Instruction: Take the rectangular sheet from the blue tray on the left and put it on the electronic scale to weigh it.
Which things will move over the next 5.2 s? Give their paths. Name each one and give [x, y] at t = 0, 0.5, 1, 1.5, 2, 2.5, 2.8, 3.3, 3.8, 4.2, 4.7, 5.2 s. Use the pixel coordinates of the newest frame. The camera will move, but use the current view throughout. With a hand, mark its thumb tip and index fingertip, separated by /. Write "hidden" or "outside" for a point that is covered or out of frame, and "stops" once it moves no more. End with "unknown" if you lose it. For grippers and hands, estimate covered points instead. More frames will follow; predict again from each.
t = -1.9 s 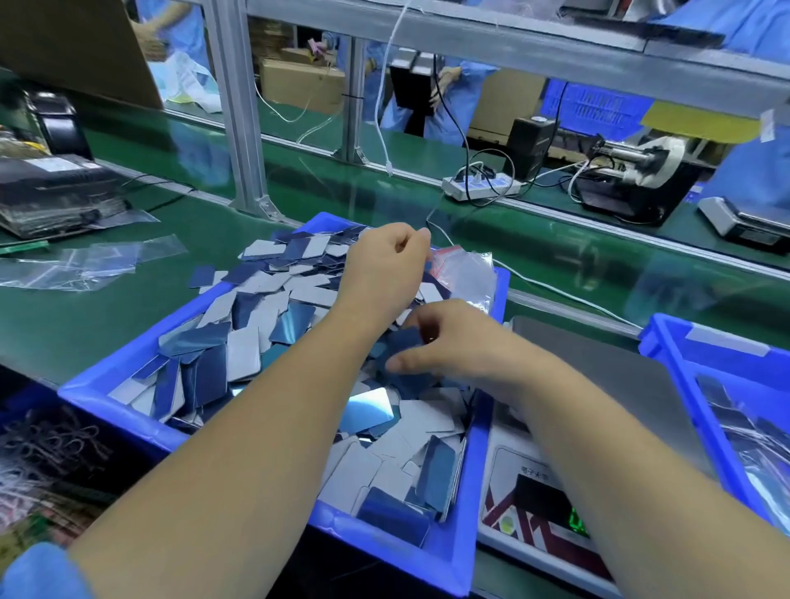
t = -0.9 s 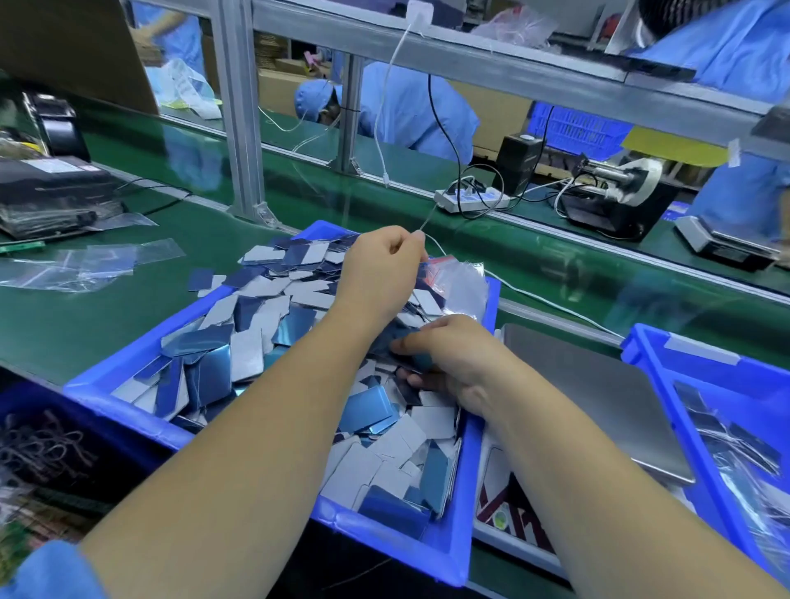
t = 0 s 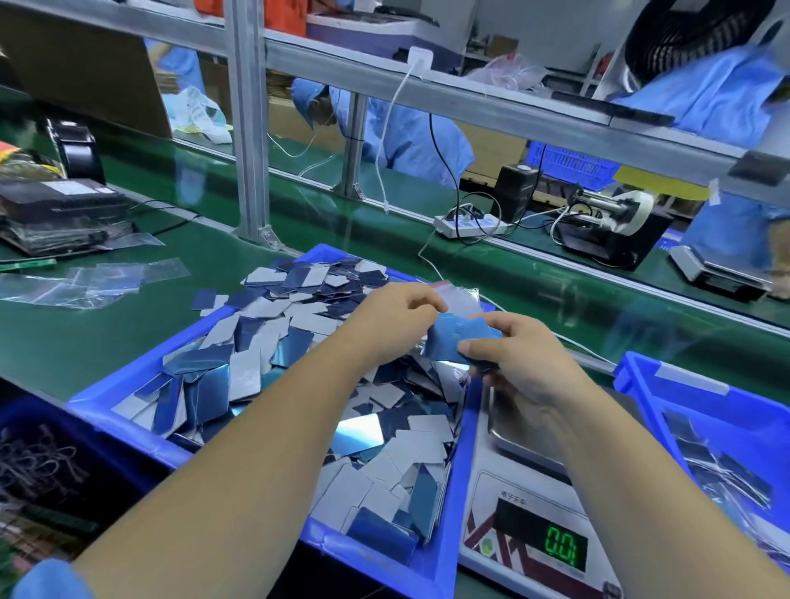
stack of blue rectangular sheets: [460, 337] [529, 360] [594, 409] [597, 421] [597, 421] [597, 421] [597, 421] [597, 421] [594, 418] [593, 412] [599, 408] [590, 405]
single grey and blue rectangular sheet: hidden hidden hidden hidden [435, 410] [536, 397] [603, 388] [578, 407] hidden hidden hidden hidden
left hand: [427, 315]/[452, 316] [498, 342]/[513, 342] [574, 374]/[569, 390] [446, 432]/[446, 403] [445, 398]/[452, 389] [479, 307]/[496, 314] [591, 365]/[617, 362] [551, 355]/[588, 370] [582, 386]/[560, 355] [590, 427]/[573, 387] [572, 417]/[588, 398] [578, 422]/[565, 395]
right hand: [456, 349]/[456, 333] [524, 371]/[524, 342] [577, 424]/[580, 398] [591, 384]/[593, 385] [599, 376]/[602, 388] [603, 372]/[606, 385] [629, 355]/[622, 367] [609, 373]/[609, 383] [602, 418]/[616, 402] [594, 438]/[611, 419] [587, 431]/[594, 413] [582, 429]/[589, 412]

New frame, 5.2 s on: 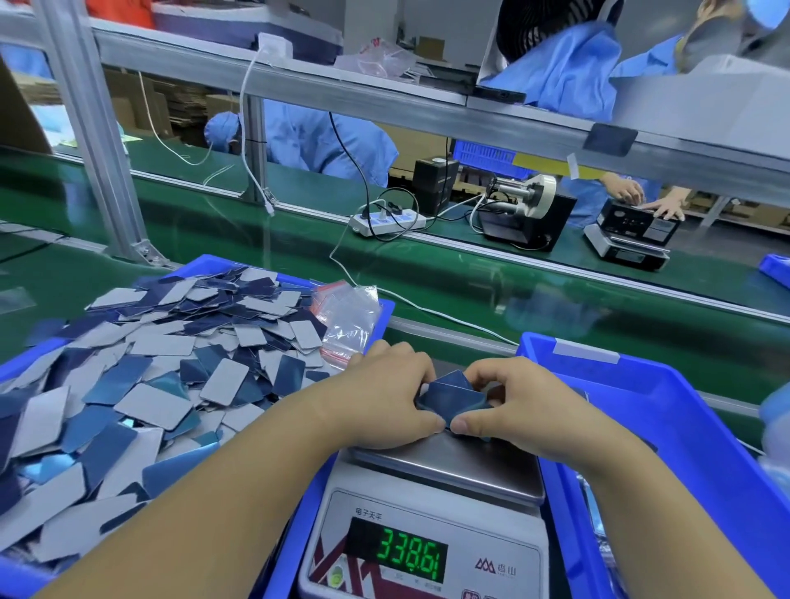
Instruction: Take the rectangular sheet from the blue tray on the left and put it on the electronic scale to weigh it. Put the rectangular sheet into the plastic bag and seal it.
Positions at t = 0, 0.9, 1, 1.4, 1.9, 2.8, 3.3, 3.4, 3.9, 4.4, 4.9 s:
stack of blue rectangular sheets: [451, 398] [454, 378] [460, 383] [453, 390] [438, 381] [453, 381] [450, 414] stops
small clear zip plastic bag: hidden hidden hidden hidden hidden hidden [350, 315] [350, 315] [348, 320] [448, 341] [441, 337]
left hand: [447, 416]/[434, 389] [445, 372]/[470, 332] [444, 362]/[464, 350] [400, 315]/[415, 303] [415, 340]/[424, 337] [431, 404]/[483, 318] [333, 332]/[325, 328] [338, 339]/[318, 342] [309, 312]/[315, 334] [446, 341]/[452, 333] [435, 350]/[440, 358]
right hand: [447, 423]/[453, 404] [445, 398]/[459, 385] [444, 401]/[455, 384] [448, 398]/[454, 393] [437, 396]/[418, 355] [445, 385]/[430, 362] [452, 407]/[446, 387] [453, 397]/[448, 374] [462, 371]/[460, 370] [466, 356]/[467, 346] [458, 356]/[465, 356]

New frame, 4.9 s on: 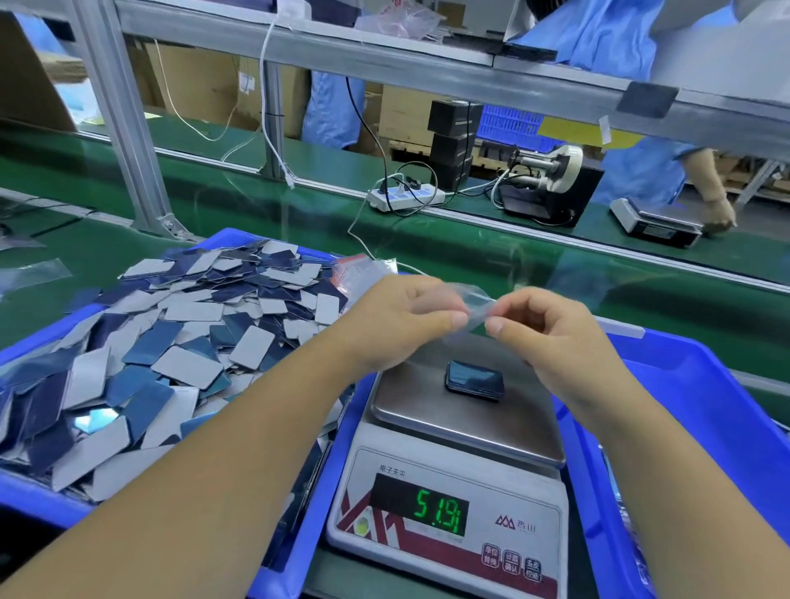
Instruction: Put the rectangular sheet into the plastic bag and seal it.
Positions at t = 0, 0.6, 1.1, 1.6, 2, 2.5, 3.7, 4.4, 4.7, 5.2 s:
stack of blue rectangular sheets: [474, 380] [474, 383] [476, 359] [475, 358] [475, 359] [479, 316] [459, 305] [458, 302] stops
small clear zip plastic bag: [464, 305] [445, 302] [441, 290] [425, 277] [417, 269] [420, 276] [440, 283] [448, 280] [452, 280] [452, 285]
left hand: [458, 318]/[463, 325] [457, 302]/[433, 323] [445, 311]/[451, 316] [438, 301]/[441, 310] [439, 291]/[415, 312] [459, 277]/[444, 314] [477, 317]/[482, 306] [485, 308]/[484, 303] stops
right hand: [482, 323]/[489, 323] [464, 381]/[485, 372] [463, 365]/[469, 357] [465, 364]/[467, 358] [464, 364]/[469, 360] [467, 325]/[472, 316] [475, 328]/[480, 315] [480, 321]/[483, 307] [477, 326]/[484, 309] [478, 319]/[486, 307]

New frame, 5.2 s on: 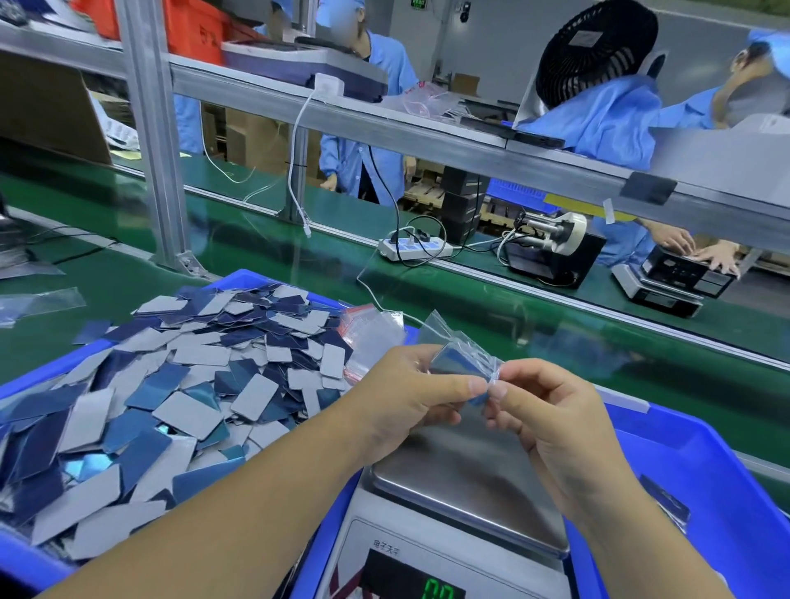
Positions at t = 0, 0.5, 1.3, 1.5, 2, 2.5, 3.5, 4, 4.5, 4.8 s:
stack of blue rectangular sheets: [460, 371] [455, 368] [469, 416] [470, 414] [481, 397] [470, 428] [477, 427] [477, 429] [476, 431] [471, 437]
small clear zip plastic bag: [459, 353] [455, 357] [469, 408] [470, 408] [480, 395] [468, 422] [476, 416] [475, 421] [473, 423] [469, 429]
left hand: [489, 384]/[493, 371] [490, 388]/[484, 377] [475, 403]/[492, 379] [473, 396]/[490, 378] [469, 379]/[479, 366] [464, 390]/[477, 386] [463, 387]/[459, 382] [478, 395]/[465, 392] [480, 393]/[471, 391] [486, 397]/[480, 398]
right hand: [483, 391]/[492, 380] [489, 386]/[485, 384] [482, 392]/[486, 400] [480, 393]/[484, 393] [498, 391]/[500, 389] [488, 402]/[491, 397] [503, 395]/[531, 383] [487, 397]/[514, 390] [487, 398]/[518, 390] [481, 403]/[502, 391]

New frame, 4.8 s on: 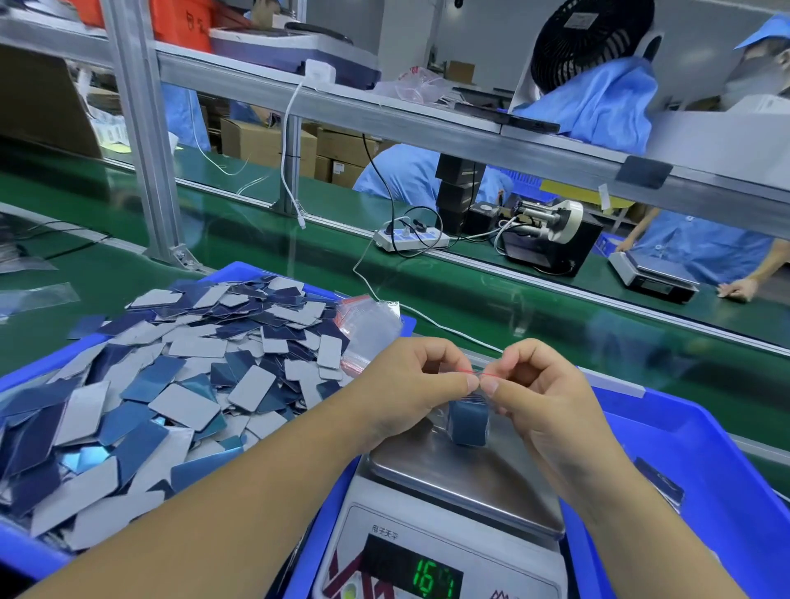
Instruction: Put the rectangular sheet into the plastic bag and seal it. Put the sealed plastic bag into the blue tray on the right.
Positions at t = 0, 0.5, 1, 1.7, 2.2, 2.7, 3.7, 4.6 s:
left hand: [482, 383]/[476, 384] [477, 380]/[473, 384] [478, 393]/[468, 389] [451, 360]/[458, 358] [448, 339]/[452, 369] [444, 351]/[450, 374] [429, 285]/[433, 313] [276, 274]/[284, 311]
right hand: [477, 389]/[498, 377] [476, 390]/[511, 375] [484, 381]/[485, 376] [485, 382]/[494, 392] [479, 391]/[488, 399] [445, 447]/[445, 386] [543, 416]/[545, 434] [278, 497]/[279, 417]

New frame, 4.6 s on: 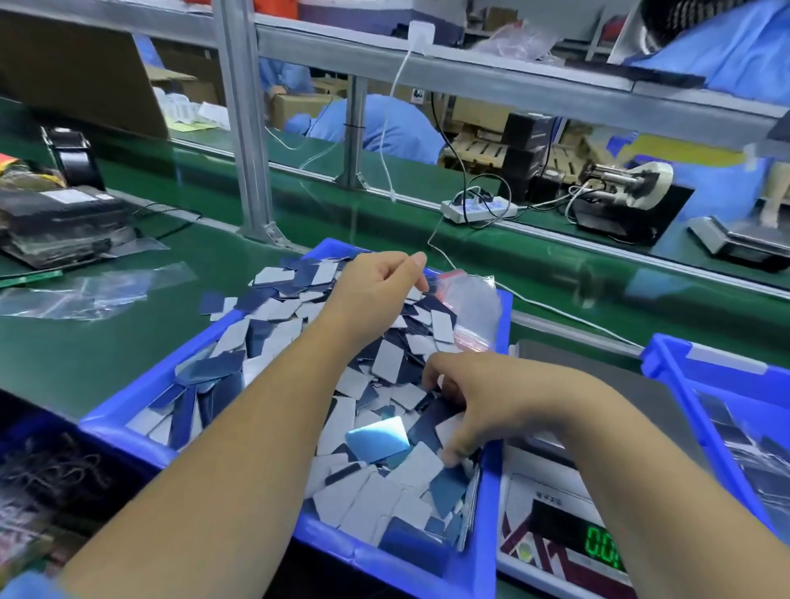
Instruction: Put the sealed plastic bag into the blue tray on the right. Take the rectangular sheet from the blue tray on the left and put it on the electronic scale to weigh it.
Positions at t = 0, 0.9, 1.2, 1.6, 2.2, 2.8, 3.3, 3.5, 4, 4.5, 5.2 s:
bunch of grey and blue rectangular sheets: [447, 426] [505, 341] [620, 366] [617, 410] stops
single grey and blue rectangular sheet: hidden hidden hidden hidden hidden hidden [471, 383] [549, 349] [619, 372] [617, 374] [634, 343]
single grey and blue rectangular sheet: hidden hidden hidden hidden hidden hidden hidden hidden hidden [474, 387] [598, 351]
left hand: [419, 252]/[422, 288] [433, 262]/[436, 296] [587, 353]/[588, 325] [556, 345]/[568, 347] [512, 337]/[525, 345] [535, 429]/[496, 409] [468, 354]/[481, 349] [520, 333]/[545, 330] [533, 352]/[521, 345] [494, 369]/[481, 361] [592, 336]/[620, 354]
right hand: [440, 463]/[424, 390] [489, 357]/[493, 342] [595, 376]/[584, 351] [608, 415]/[614, 397] [643, 356]/[657, 376] [633, 360]/[648, 378] [632, 361]/[648, 379] [627, 354]/[627, 358] [638, 383]/[630, 366] [637, 389]/[627, 368] [632, 357]/[665, 352]

